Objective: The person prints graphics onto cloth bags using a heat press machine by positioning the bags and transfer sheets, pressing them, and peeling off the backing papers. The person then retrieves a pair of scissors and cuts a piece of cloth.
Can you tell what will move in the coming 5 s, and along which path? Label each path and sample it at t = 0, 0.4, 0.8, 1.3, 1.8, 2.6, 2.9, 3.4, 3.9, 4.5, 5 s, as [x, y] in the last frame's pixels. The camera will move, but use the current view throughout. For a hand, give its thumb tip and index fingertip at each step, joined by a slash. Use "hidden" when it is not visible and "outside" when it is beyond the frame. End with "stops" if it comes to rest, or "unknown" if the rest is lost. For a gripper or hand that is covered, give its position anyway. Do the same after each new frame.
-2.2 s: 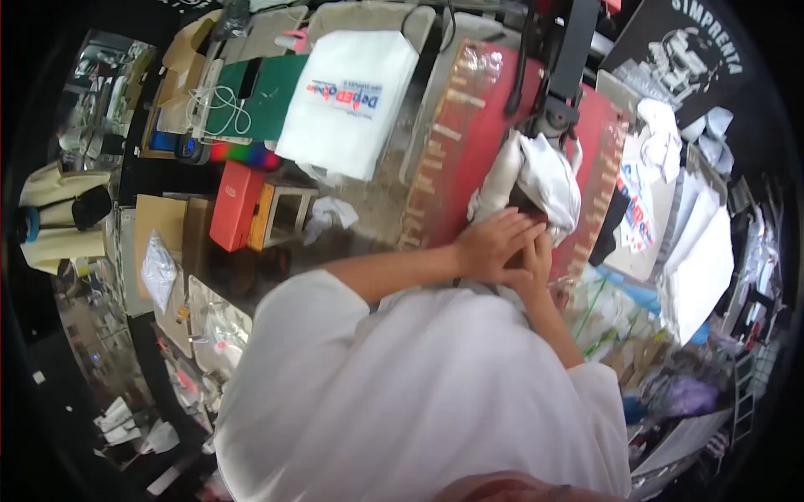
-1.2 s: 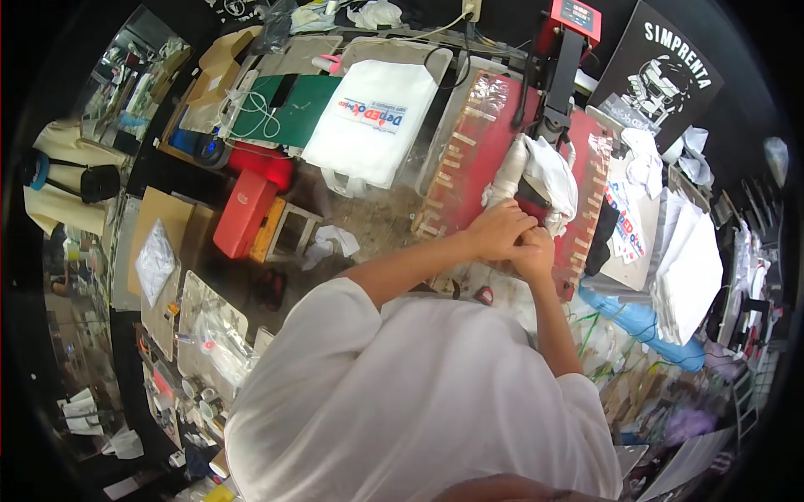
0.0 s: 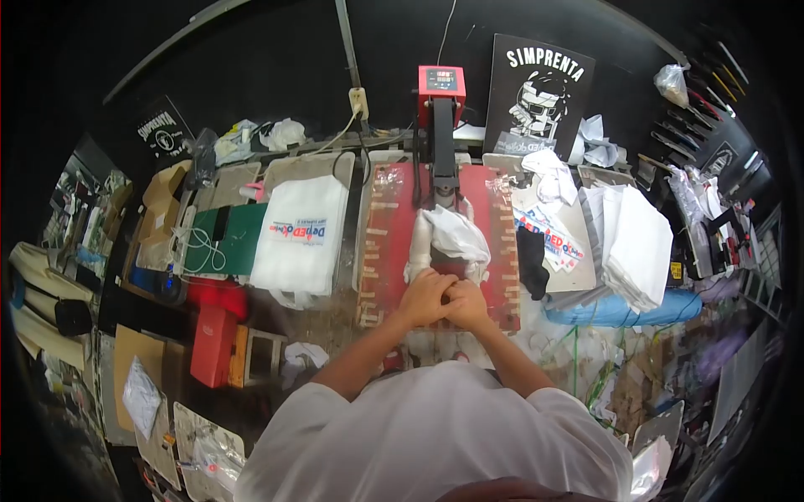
red heat press top plate with lever handle: [441, 238] [440, 238] [442, 239] [445, 243] [448, 247] [448, 247] [449, 241] [448, 244] [448, 250] [412, 255] [412, 255]
white cloth strip: [456, 235] [456, 235] [456, 235] [455, 233] [461, 237] [477, 258] [438, 298] [437, 293] [459, 284] stops
left hand: [463, 303]/[456, 280] [464, 303]/[456, 280] [460, 286]/[453, 263] [447, 220]/[414, 220] [440, 218]/[435, 218] [471, 274]/[474, 257] [445, 216]/[420, 217] [442, 214]/[432, 222] [372, 238]/[381, 245] [385, 342]/[385, 331] [402, 334]/[396, 322]
right hand: [438, 303]/[443, 295] [438, 304]/[442, 294] [440, 301]/[447, 298] [435, 301]/[443, 304] [456, 282]/[472, 264] [483, 238]/[478, 230] [438, 299]/[445, 296] [439, 302]/[446, 301] [479, 298]/[489, 265] [407, 364]/[403, 358] [411, 280]/[412, 268]

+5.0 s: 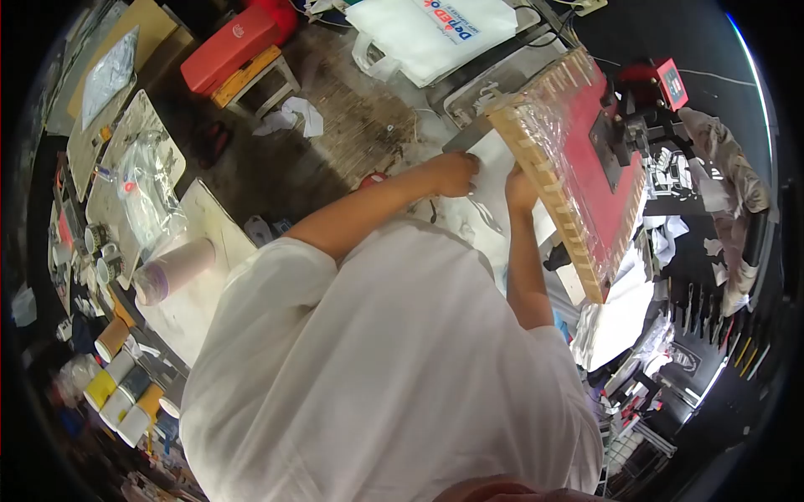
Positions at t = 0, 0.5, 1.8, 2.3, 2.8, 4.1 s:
white cloth strip: [716, 195] [716, 195] hidden hidden hidden [744, 209]
right hand: [520, 158]/[530, 151] [510, 141]/[520, 134] unknown

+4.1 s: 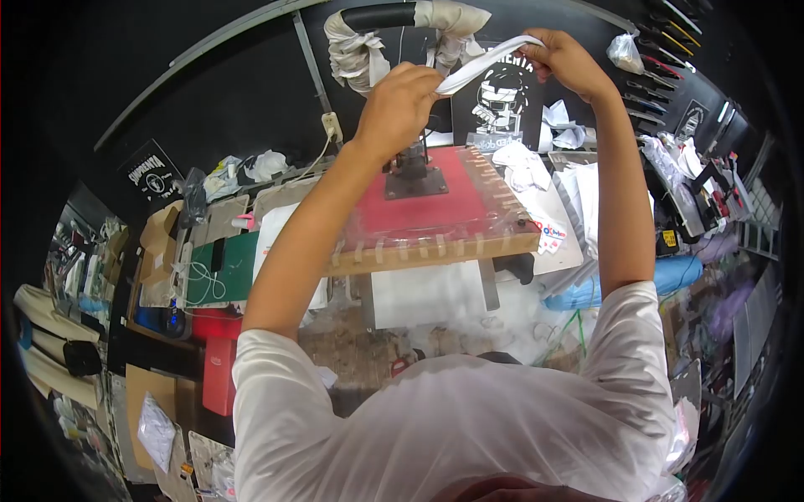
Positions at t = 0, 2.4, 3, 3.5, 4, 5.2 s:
white cloth strip: [484, 63] hidden hidden hidden hidden [364, 45]
black-handled scissors: hidden [697, 440] [690, 445] hidden hidden [532, 305]
left hand: [435, 95]/[441, 84] [674, 243]/[659, 232] [681, 257]/[670, 241] [674, 249]/[662, 229] unknown
right hand: [518, 52]/[518, 61] [676, 436]/[681, 446] [683, 442]/[679, 446] unknown

